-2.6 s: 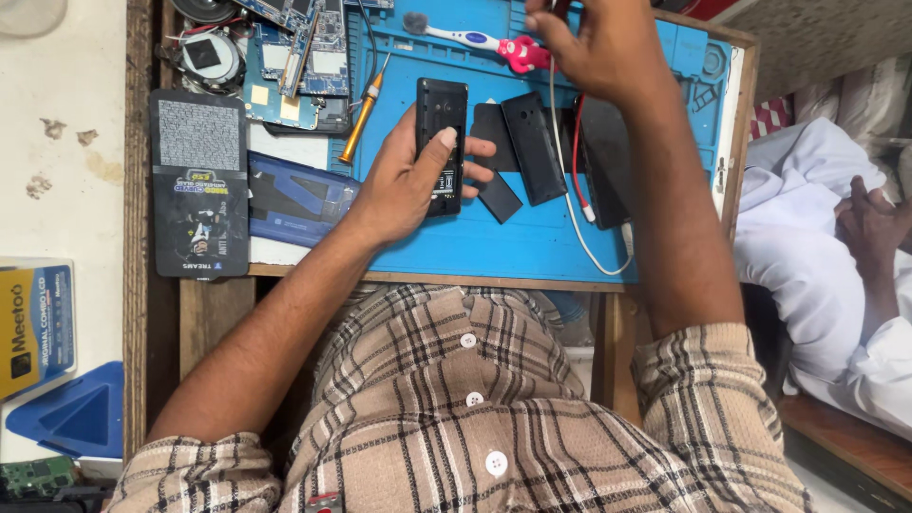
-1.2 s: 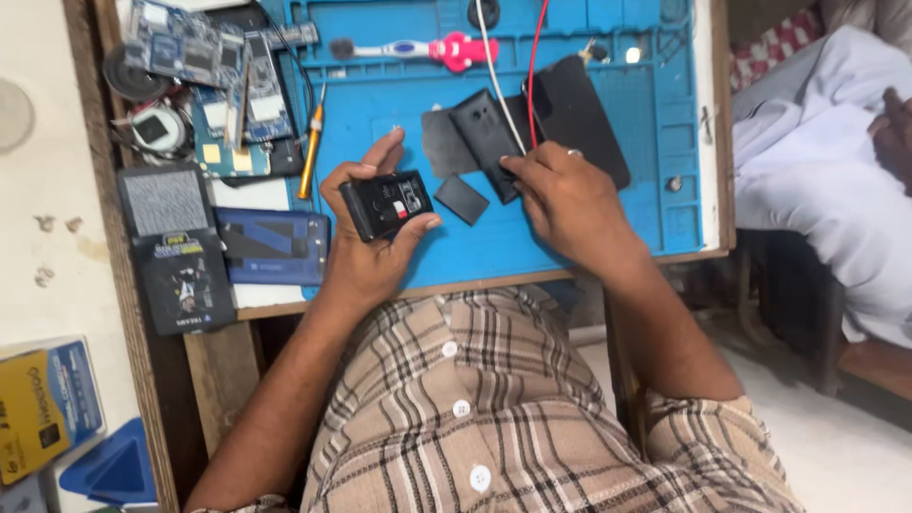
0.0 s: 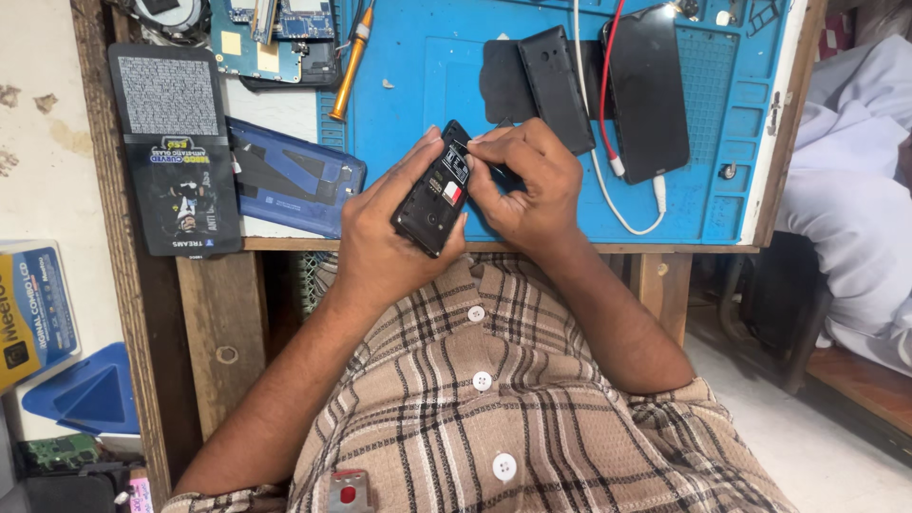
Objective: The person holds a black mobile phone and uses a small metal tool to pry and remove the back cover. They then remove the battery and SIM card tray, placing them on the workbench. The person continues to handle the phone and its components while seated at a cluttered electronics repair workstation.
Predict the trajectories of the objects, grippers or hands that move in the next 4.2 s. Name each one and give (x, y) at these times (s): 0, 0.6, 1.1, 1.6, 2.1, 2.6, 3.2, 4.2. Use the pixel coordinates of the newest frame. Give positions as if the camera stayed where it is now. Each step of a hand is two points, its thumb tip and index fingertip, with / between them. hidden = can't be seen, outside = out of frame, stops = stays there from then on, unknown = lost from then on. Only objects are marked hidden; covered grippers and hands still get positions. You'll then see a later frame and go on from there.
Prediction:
small black phone battery: (504, 177) (506, 181) (507, 182) (507, 137) stops

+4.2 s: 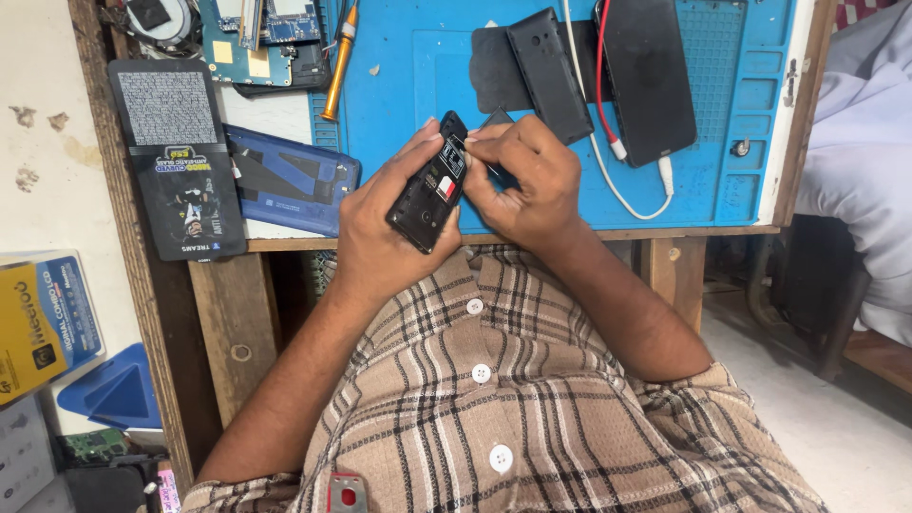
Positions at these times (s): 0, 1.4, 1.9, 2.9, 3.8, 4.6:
black mobile phone: (430, 182) (422, 147) (448, 149) (459, 148) (446, 127) (458, 128)
small metal blade: (462, 144) (469, 169) (464, 184) (465, 187) (474, 171) (468, 172)
left hand: (454, 208)/(436, 135) (415, 161)/(367, 91) (453, 200)/(401, 111) (458, 200)/(413, 113) (459, 193)/(396, 100) (462, 194)/(415, 102)
right hand: (466, 156)/(469, 145) (482, 166)/(480, 158) (481, 187)/(473, 178) (478, 182)/(476, 177) (485, 169)/(484, 162) (474, 174)/(474, 163)

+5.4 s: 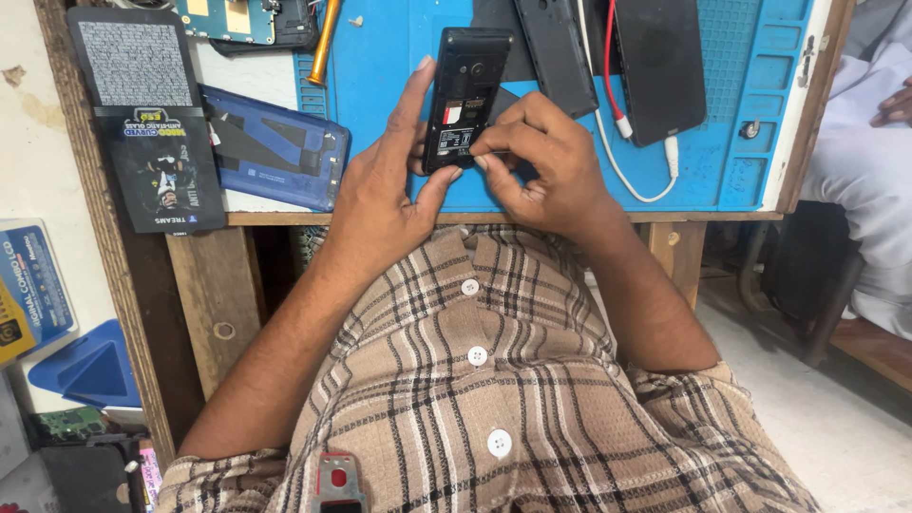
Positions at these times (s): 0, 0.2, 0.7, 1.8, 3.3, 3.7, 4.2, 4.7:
black mobile phone: (466, 100) (466, 99) (423, 78) (458, 177) (455, 155) stops
small metal blade: (470, 155) (472, 154) (492, 138) (507, 103) (451, 113) (455, 115) stops
left hand: (464, 170)/(421, 66) (466, 170)/(422, 66) (457, 162)/(402, 72) (462, 178)/(464, 96) (465, 179)/(428, 69) (466, 182)/(430, 73) stops
right hand: (477, 155)/(479, 142) (480, 153)/(481, 139) (506, 131)/(509, 122) (520, 103)/(528, 94) (465, 144)/(460, 118) (464, 135)/(466, 115) (464, 140)/(466, 119) (465, 141)/(470, 122)

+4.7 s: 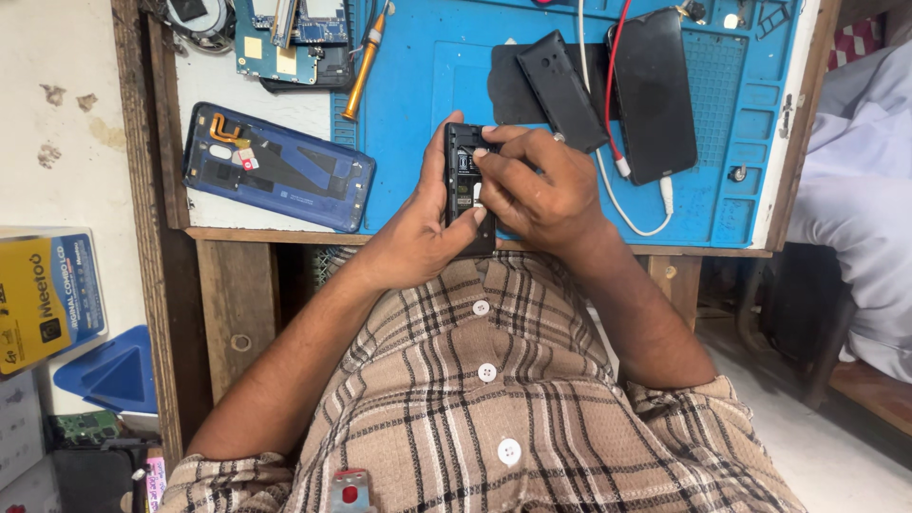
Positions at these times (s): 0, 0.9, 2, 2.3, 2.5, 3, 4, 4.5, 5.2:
small metal blade: (472, 154) (474, 157) (493, 142) (472, 152) (472, 154) (470, 160) (471, 160) (474, 163) (478, 166)
left hand: (477, 213)/(451, 114) (476, 215)/(453, 116) (475, 207)/(453, 117) (475, 211)/(446, 119) (478, 217)/(445, 120) (476, 220)/(446, 120) (475, 227)/(449, 117) stops
right hand: (476, 173)/(480, 156) (479, 173)/(483, 156) (506, 152)/(508, 139) (491, 159)/(491, 146) (489, 161)/(488, 150) (485, 166)/(484, 156) (483, 170)/(484, 159) (487, 169)/(487, 160) (492, 175)/(497, 166)

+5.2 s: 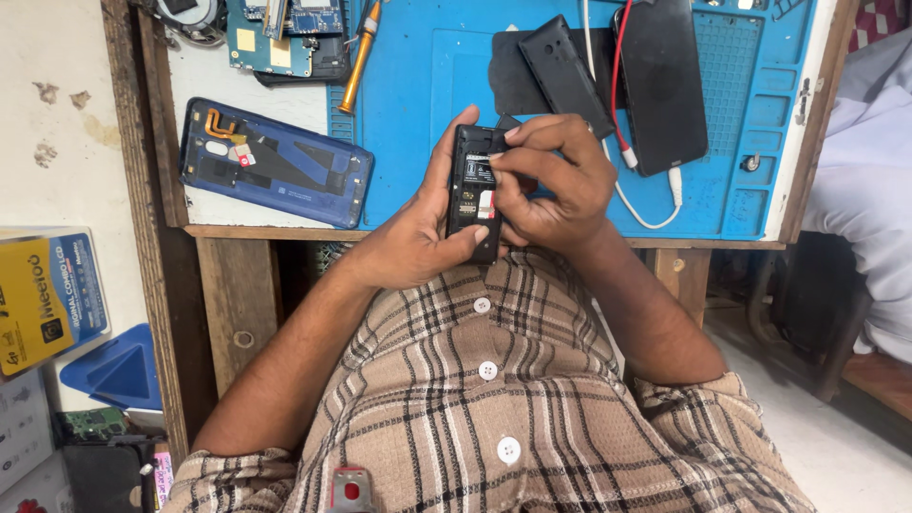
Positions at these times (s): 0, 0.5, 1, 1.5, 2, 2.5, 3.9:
black mobile phone: (476, 192) (436, 166) (413, 147) (409, 158) (414, 161) (421, 156) (404, 144)
small black phone battery: (509, 124) (509, 124) (509, 124) (522, 166) (519, 164) (502, 172) (456, 155)
small metal blade: (482, 158) (554, 116) (506, 184) stops
left hand: (480, 227)/(458, 108) (460, 196)/(417, 78) (441, 172)/(370, 71) (438, 176)/(403, 82) (443, 177)/(417, 93) (467, 192)/(429, 101) (453, 163)/(424, 119)
right hand: (497, 167)/(501, 158) (554, 130)/(561, 123) (502, 169)/(524, 129) (527, 170)/(541, 148) (521, 167)/(528, 149) (503, 179)/(512, 161) (595, 174)/(608, 146)

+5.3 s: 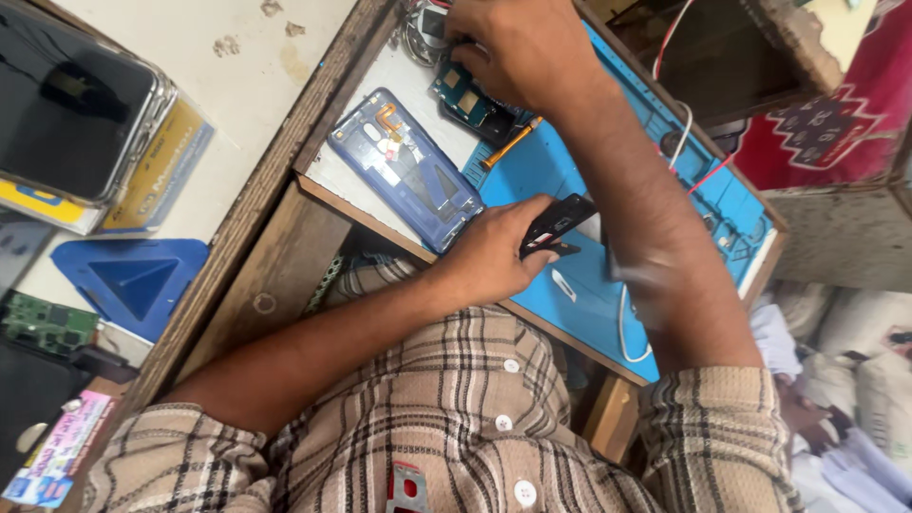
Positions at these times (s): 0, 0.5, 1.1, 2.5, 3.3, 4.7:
black mobile phone: (556, 225) (552, 223) (553, 221) (562, 228) (588, 223) (585, 243)
small black phone battery: (560, 249) (558, 248) (558, 248) (577, 256) (605, 250) (596, 267)
left hand: (553, 254)/(554, 218) (552, 254)/(546, 221) (551, 255)/(547, 222) (568, 260)/(566, 225) (600, 252)/(603, 214) (593, 273)/(601, 243)
right hand: (463, 57)/(462, 41) (457, 63)/(471, 59) (464, 68)/(461, 48) (504, 67)/(508, 44) (647, 268)/(653, 258) (607, 277)/(636, 273)

